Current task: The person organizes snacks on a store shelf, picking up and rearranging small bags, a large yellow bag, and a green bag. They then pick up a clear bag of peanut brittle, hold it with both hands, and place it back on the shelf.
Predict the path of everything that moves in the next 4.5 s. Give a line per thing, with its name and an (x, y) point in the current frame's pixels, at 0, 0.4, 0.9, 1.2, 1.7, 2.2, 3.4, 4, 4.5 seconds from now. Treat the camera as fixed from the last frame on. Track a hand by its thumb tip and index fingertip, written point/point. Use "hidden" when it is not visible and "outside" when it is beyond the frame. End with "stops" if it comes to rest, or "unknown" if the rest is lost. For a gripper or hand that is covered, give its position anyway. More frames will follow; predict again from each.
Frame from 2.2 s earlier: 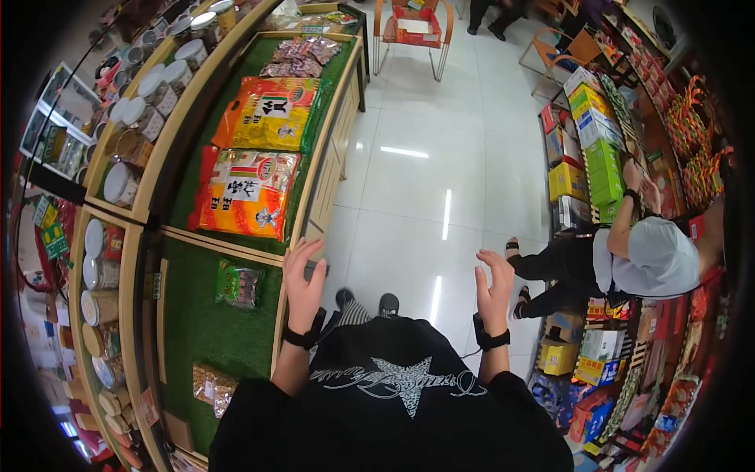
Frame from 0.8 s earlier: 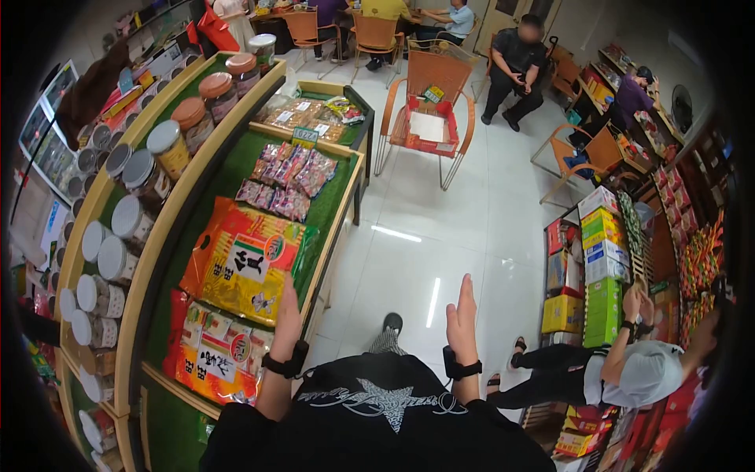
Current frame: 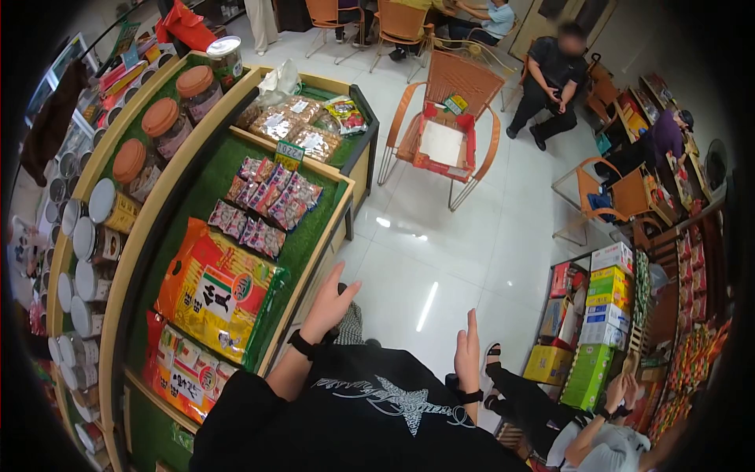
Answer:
clear bag of peanut brittle: (314, 143) (314, 143) (314, 143) (314, 143) (312, 142) (314, 141) (408, 287) (422, 381) (320, 445)
left hand: (356, 284)/(342, 265) (317, 193)/(312, 182) (289, 183)/(285, 181) (325, 153)/(321, 157) (331, 148)/(321, 163) (327, 145)/(325, 157) (453, 285)/(430, 323) (465, 368)/(456, 400) (368, 442)/(363, 465)
right hand: (461, 333)/(474, 311) (427, 214)/(431, 192) (368, 152)/(363, 144) (346, 133)/(344, 135) (332, 138)/(334, 139) (331, 138)/(336, 140) (410, 231)/(369, 247) (393, 346)/(363, 370) (295, 403)/(267, 425)

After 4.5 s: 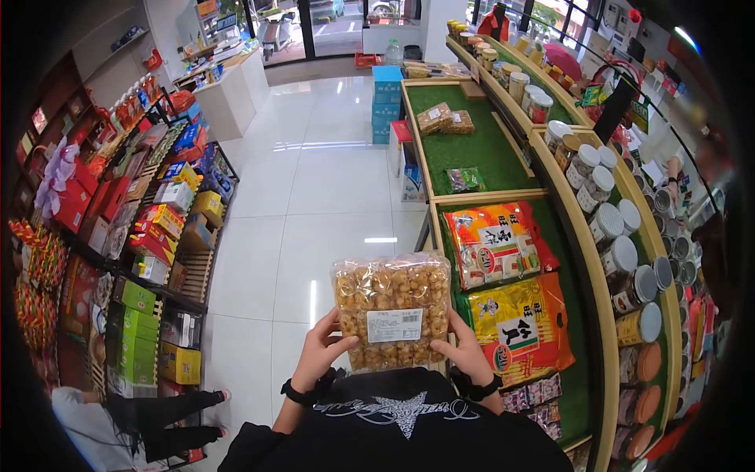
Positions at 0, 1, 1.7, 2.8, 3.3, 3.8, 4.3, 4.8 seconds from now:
clear bag of peanut brittle: (393, 314) (333, 185) (334, 134) (353, 71) (349, 64) (390, 50) (416, 56) (440, 94)
left hand: (355, 340)/(345, 306) (294, 203)/(295, 181) (307, 148)/(305, 139) (332, 77)/(334, 73) (328, 72)/(332, 70) (372, 55)/(375, 54) (402, 55)/(408, 57) (434, 90)/(441, 93)
right hand: (432, 344)/(443, 304) (372, 211)/(374, 186) (367, 148)/(367, 135) (372, 82)/(376, 77) (367, 71)/(369, 67) (404, 58)/(408, 56) (416, 65)/(427, 66) (439, 100)/(446, 106)

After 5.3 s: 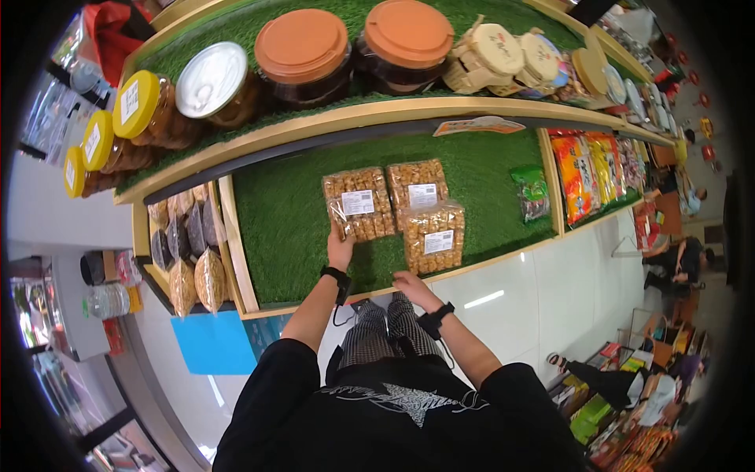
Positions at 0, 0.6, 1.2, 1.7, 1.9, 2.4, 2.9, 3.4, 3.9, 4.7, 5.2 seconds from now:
left hand: (353, 236)/(333, 217) (350, 280)/(326, 264) (571, 302)/(564, 285) (619, 299)/(609, 293) (631, 276)/(622, 276) (646, 227)/(636, 234) (651, 225)/(643, 230) (662, 239)/(655, 240) (666, 215)/(660, 216) unknown
right hand: (394, 283)/(395, 274) (494, 318)/(493, 308) (609, 346)/(609, 333) (603, 373)/(598, 362) (623, 363)/(617, 353) (652, 314)/(646, 305) (659, 295)/(653, 288) (669, 298)/(662, 291) (674, 273)/(667, 266) (677, 242)/(672, 237) (683, 248)/(677, 243)

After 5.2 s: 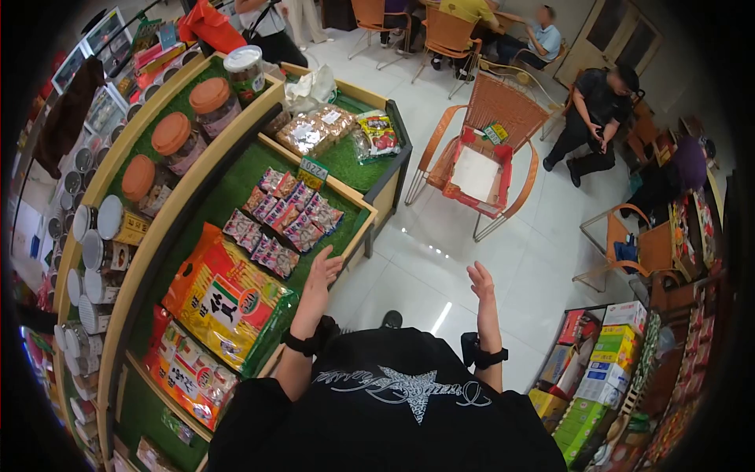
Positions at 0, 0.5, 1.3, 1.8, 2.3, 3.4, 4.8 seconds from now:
clear bag of peanut brittle: (302, 135) (302, 135) (302, 135) (302, 135) (301, 129) (340, 140) (293, 455)
left hand: (318, 259)/(331, 248) (291, 235)/(301, 229) (243, 224)/(257, 223) (312, 127)/(312, 136) (306, 133)/(295, 150) (337, 161)/(330, 168) (335, 464)/outside
right hand: (491, 283)/(476, 264) (463, 231)/(446, 221) (362, 155)/(354, 161) (362, 107)/(355, 117) (321, 113)/(323, 125) (375, 128)/(374, 125) (275, 421)/(254, 427)

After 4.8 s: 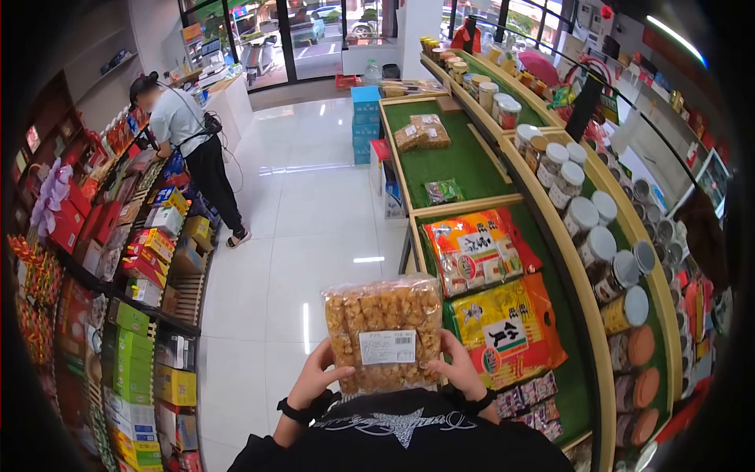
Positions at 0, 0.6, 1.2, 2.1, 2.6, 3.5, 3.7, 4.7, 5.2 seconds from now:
clear bag of peanut brittle: (385, 336) (332, 245) (287, 201) (338, 136) (342, 121) (334, 93) (352, 84) (405, 115) (406, 127)
left hand: (354, 369)/(348, 340) (305, 266)/(302, 248) (268, 217)/(266, 206) (322, 142)/(318, 140) (326, 127)/(325, 127) (321, 96)/(321, 97) (339, 85)/(340, 85) (397, 112)/(408, 111) (398, 124)/(409, 124)
right hand: (427, 364)/(432, 331) (362, 263)/(371, 244) (311, 205)/(318, 197) (362, 141)/(363, 140) (362, 125)/(364, 124) (349, 96)/(351, 98) (365, 89)/(368, 91) (399, 123)/(407, 129) (390, 124)/(392, 130)

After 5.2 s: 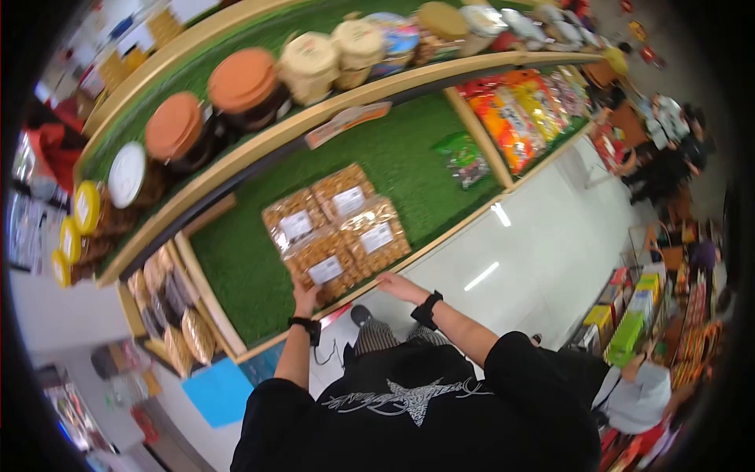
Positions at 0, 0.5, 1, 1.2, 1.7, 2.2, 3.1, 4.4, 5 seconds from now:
clear bag of peanut brittle: (322, 267) (347, 272) (445, 290) (445, 290) (445, 290) hidden hidden hidden hidden
left hand: (319, 286)/(295, 268) (366, 270)/(334, 253) (564, 256)/(572, 230) (584, 265)/(595, 249) (601, 217)/(605, 215) (592, 168)/(593, 164) (622, 171)/(622, 163) (615, 120)/(612, 113) (626, 118)/(621, 110)
right hand: (377, 287)/(375, 281) (525, 295)/(522, 289) (592, 316)/(590, 311) (592, 325)/(590, 322) (615, 279)/(613, 275) (615, 224)/(613, 221) (642, 206)/(638, 203) (638, 162)/(635, 162) (644, 152)/(643, 152)

